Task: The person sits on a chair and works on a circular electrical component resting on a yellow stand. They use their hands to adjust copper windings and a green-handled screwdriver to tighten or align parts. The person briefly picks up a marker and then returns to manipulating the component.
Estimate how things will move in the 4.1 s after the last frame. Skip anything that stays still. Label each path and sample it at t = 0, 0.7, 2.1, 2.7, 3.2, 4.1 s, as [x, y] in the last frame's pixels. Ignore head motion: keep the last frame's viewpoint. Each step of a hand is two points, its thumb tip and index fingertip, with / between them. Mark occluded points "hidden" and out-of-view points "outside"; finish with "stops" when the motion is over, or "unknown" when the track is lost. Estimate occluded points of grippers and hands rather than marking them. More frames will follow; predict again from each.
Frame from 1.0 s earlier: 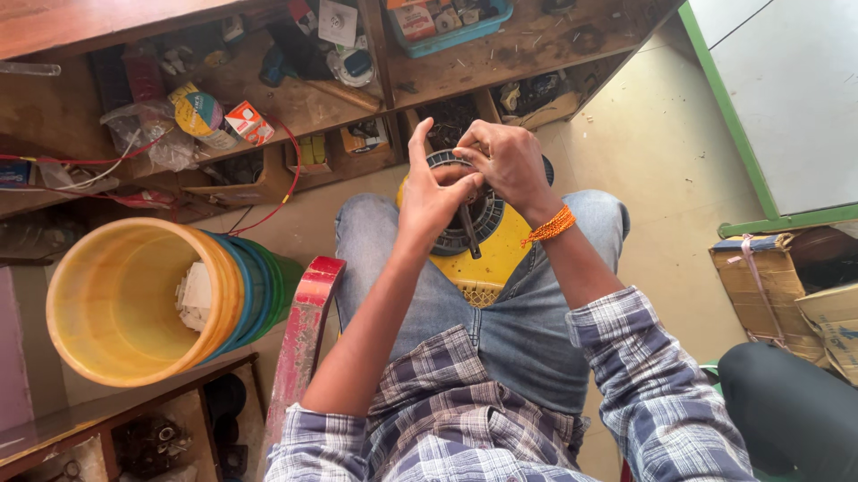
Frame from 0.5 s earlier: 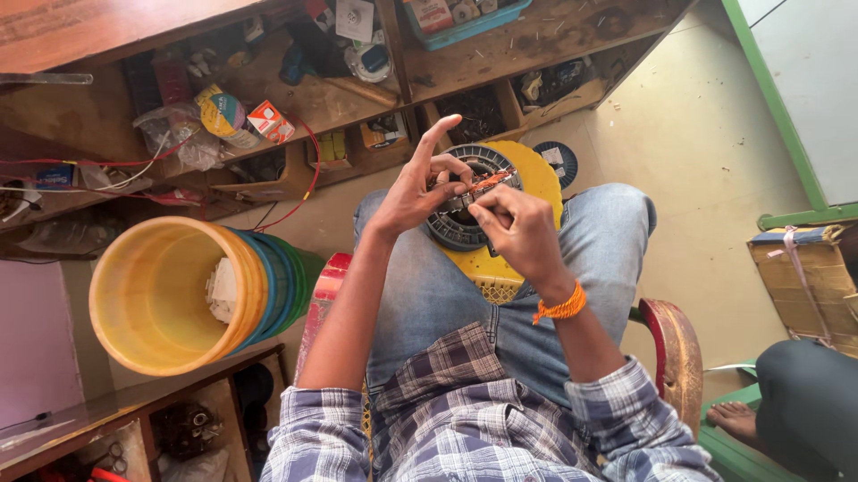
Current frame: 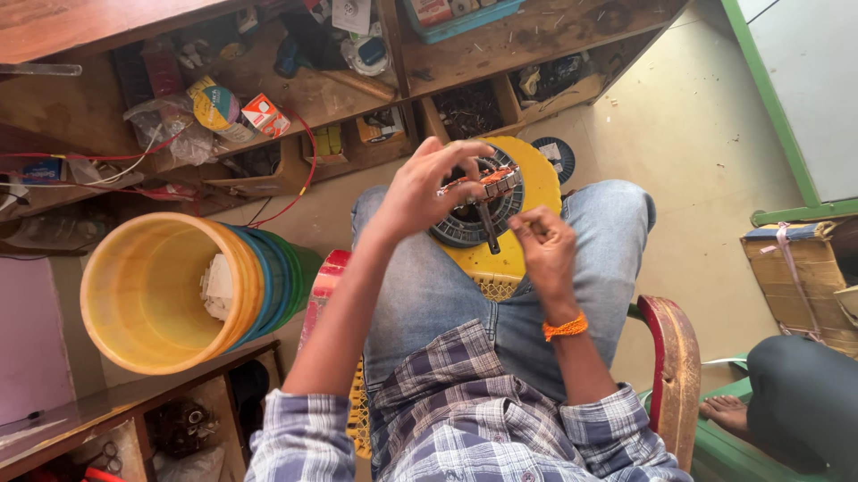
motor stator with copper windings and shaft: [477, 186] [487, 188] [477, 189] [487, 195] [483, 206] [474, 201]
left hand: [480, 193]/[486, 142] [501, 198]/[489, 167] [467, 189]/[464, 137] [499, 209]/[491, 176] [487, 226]/[494, 190] [470, 193]/[459, 116]
right hand: [511, 220]/[514, 226] [504, 166]/[503, 162] [493, 221]/[496, 222] [532, 202]/[532, 196] [510, 194]/[515, 186] [478, 204]/[482, 199]

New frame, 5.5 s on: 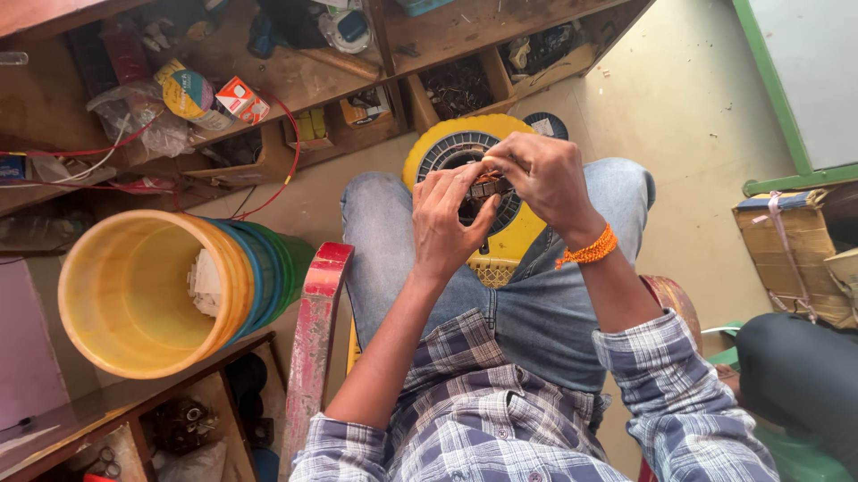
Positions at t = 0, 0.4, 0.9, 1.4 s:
left hand: [497, 198]/[480, 157] [489, 163]/[465, 83] [460, 178]/[457, 104] [477, 201]/[478, 150]
right hand: [488, 158]/[493, 154] [482, 147]/[494, 144] [471, 218]/[474, 213] [495, 230]/[496, 231]

